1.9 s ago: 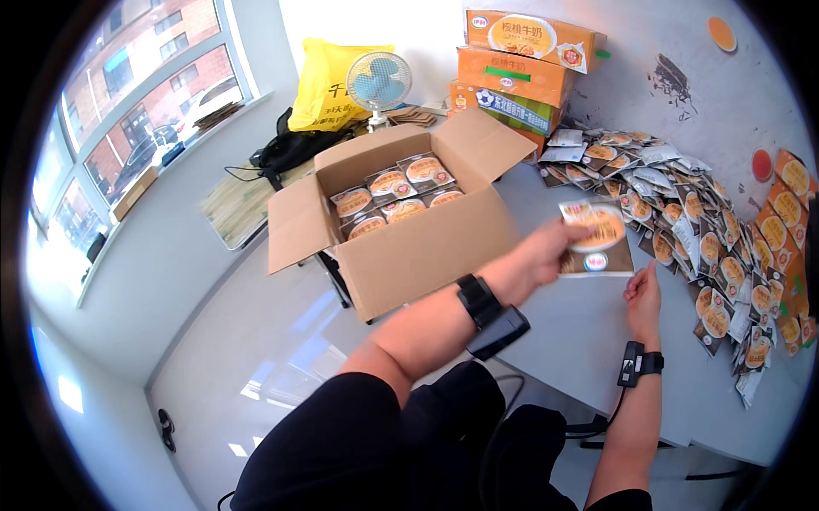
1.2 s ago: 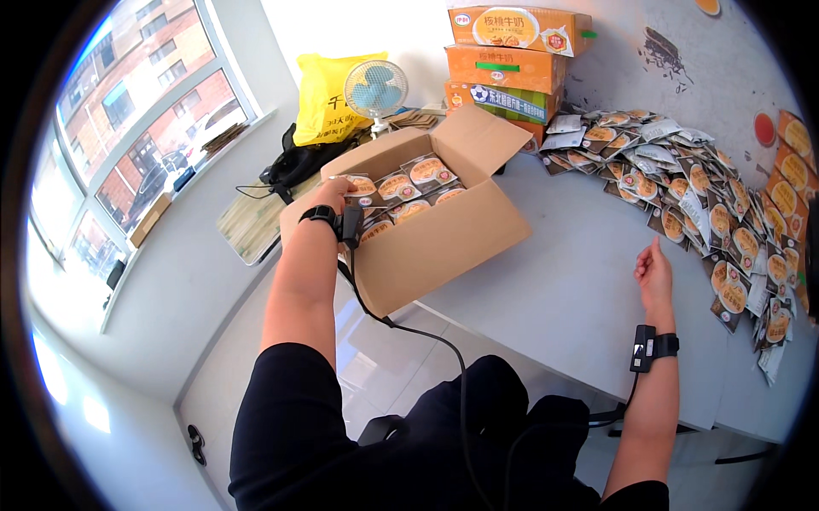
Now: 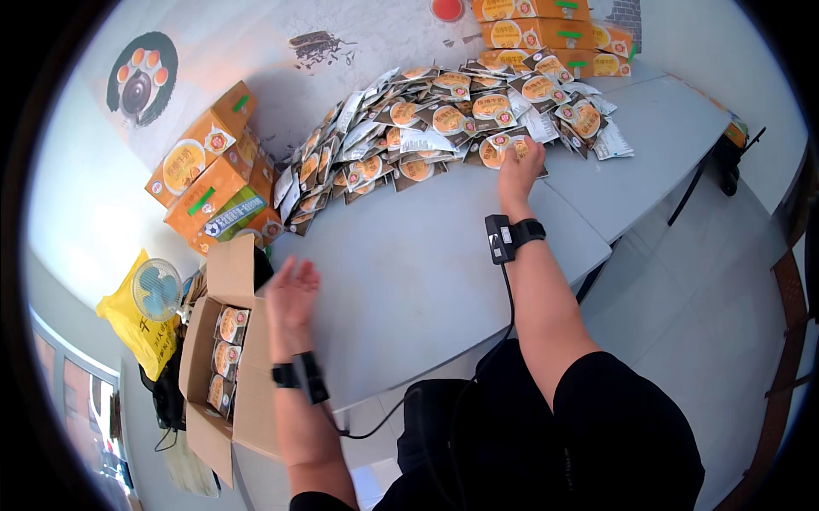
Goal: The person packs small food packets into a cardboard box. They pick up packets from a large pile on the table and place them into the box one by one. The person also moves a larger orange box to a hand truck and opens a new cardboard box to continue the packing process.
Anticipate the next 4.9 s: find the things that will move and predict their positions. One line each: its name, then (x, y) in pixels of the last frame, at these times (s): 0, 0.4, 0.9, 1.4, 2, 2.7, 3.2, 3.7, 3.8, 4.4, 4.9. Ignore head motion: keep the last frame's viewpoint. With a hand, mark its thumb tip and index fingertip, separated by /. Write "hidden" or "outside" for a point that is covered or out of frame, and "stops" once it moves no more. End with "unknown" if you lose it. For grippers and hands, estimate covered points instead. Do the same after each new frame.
brown and orange food packet: (504, 149) (501, 157) (436, 171) (372, 269) (358, 260) (355, 250) (358, 244) (357, 247) (353, 245) (213, 310) (239, 324)
left hand: (286, 266)/(295, 257) (352, 262)/(365, 252) (352, 258)/(369, 249) (364, 257)/(372, 248) (359, 247)/(364, 240) (341, 251)/(361, 234) (338, 251)/(362, 232) (347, 251)/(362, 240) (344, 249)/(356, 238) (205, 309)/(212, 302) (238, 324)/(242, 323)
right hand: (509, 146)/(531, 137) (494, 182)/(526, 149) (445, 179)/(477, 149) (390, 229)/(391, 226) (396, 238)/(411, 254) (397, 246)/(408, 256) (395, 248)/(407, 255) (381, 273)/(391, 277) (379, 268)/(389, 277) (383, 236)/(387, 256) (384, 236)/(387, 255)

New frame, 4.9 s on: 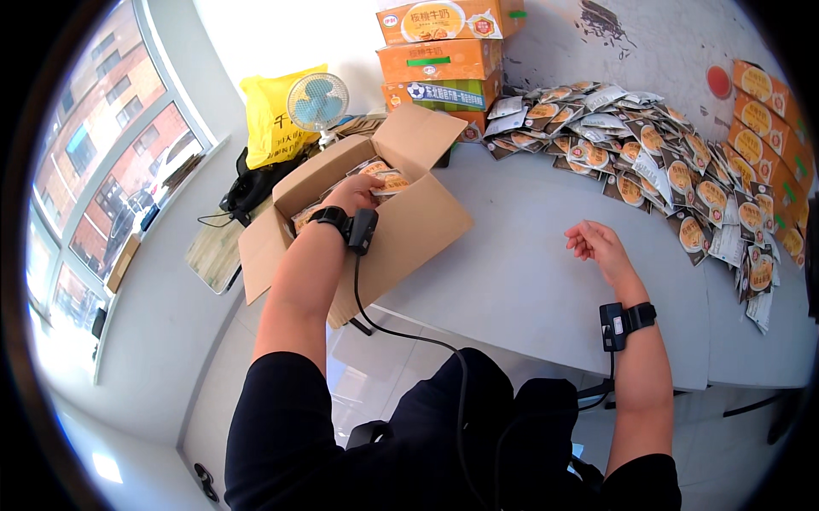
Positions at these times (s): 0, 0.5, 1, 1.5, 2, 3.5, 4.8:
brown and orange food packet: (680, 178) (680, 178) (680, 178) (680, 178) (685, 180) (578, 253) (393, 155)
left hand: (382, 180)/(384, 181) (377, 185)/(380, 192) (435, 148)/(439, 144) (531, 214)/(545, 219) (540, 217)/(555, 225) (553, 214)/(573, 231) (376, 147)/(392, 143)
right hand: (584, 222)/(571, 237) (577, 224)/(565, 236) (663, 212)/(650, 212) (675, 224)/(667, 219) (690, 197)/(685, 203) (604, 220)/(600, 235) (623, 202)/(603, 208)

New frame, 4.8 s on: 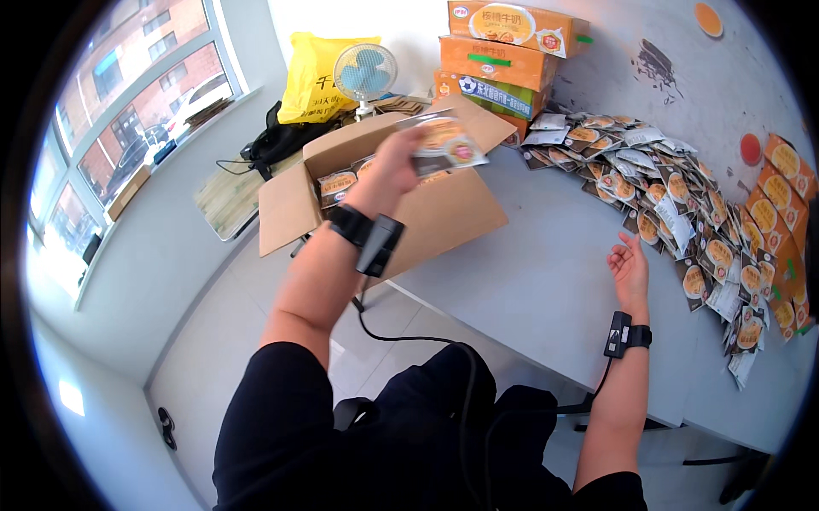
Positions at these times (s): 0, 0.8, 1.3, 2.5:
brown and orange food packet: (442, 142) hidden hidden (404, 189)
brown and orange food packet: (694, 282) (694, 282) (694, 282) (700, 261)
left hand: (426, 130)/(442, 130) (373, 174)/(384, 174) (390, 145)/(401, 149) (568, 236)/(581, 249)
right hand: (640, 235)/(620, 236) (643, 243)/(628, 239) (702, 295)/(703, 307) (706, 277)/(704, 274)

